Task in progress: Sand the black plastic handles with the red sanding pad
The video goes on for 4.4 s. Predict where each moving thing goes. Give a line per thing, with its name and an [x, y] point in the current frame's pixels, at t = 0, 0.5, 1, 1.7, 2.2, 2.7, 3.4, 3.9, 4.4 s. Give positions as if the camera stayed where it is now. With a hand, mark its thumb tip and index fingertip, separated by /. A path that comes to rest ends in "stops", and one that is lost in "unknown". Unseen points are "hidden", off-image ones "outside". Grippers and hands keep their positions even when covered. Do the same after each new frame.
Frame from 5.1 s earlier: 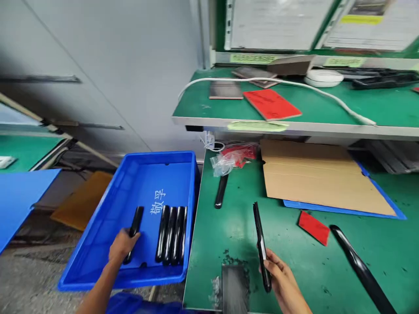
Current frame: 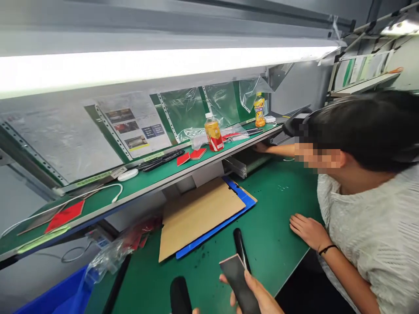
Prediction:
red sanding pad: [240, 283] outside [239, 283] outside outside outside outside outside hidden
black plastic handle: hidden outside outside outside outside outside outside [157, 306] [157, 306]
black plastic handle: [118, 283] [118, 283] [118, 283] [118, 283] [118, 283] [118, 283] [118, 283] [118, 283] outside
right hand: [292, 219]/[281, 217] outside [242, 291]/[229, 278] outside/[227, 303] unknown

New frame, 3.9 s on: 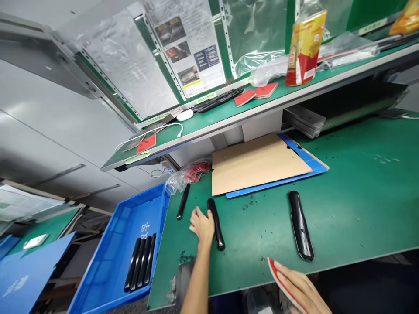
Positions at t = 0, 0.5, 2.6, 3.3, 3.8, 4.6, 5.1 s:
red sanding pad: [285, 284] hidden [388, 262] outside outside outside [306, 269]
black plastic handle: [183, 201] [192, 225] hidden outside outside [241, 285] outside
left hand: [206, 211]/[198, 208] [198, 214]/[199, 214] unknown

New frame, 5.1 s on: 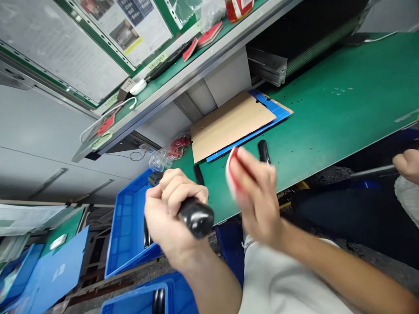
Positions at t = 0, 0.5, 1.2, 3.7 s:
red sanding pad: [234, 173] [207, 226] [205, 220] [237, 193]
black plastic handle: [182, 205] [177, 199] [168, 194] [187, 173]
left hand: [163, 187]/[158, 193] [163, 181]/[154, 191] [159, 177]/[146, 187] unknown
right hand: [234, 183]/[226, 161] [214, 206]/[203, 193] [244, 203]/[239, 172] [236, 197]/[234, 185]

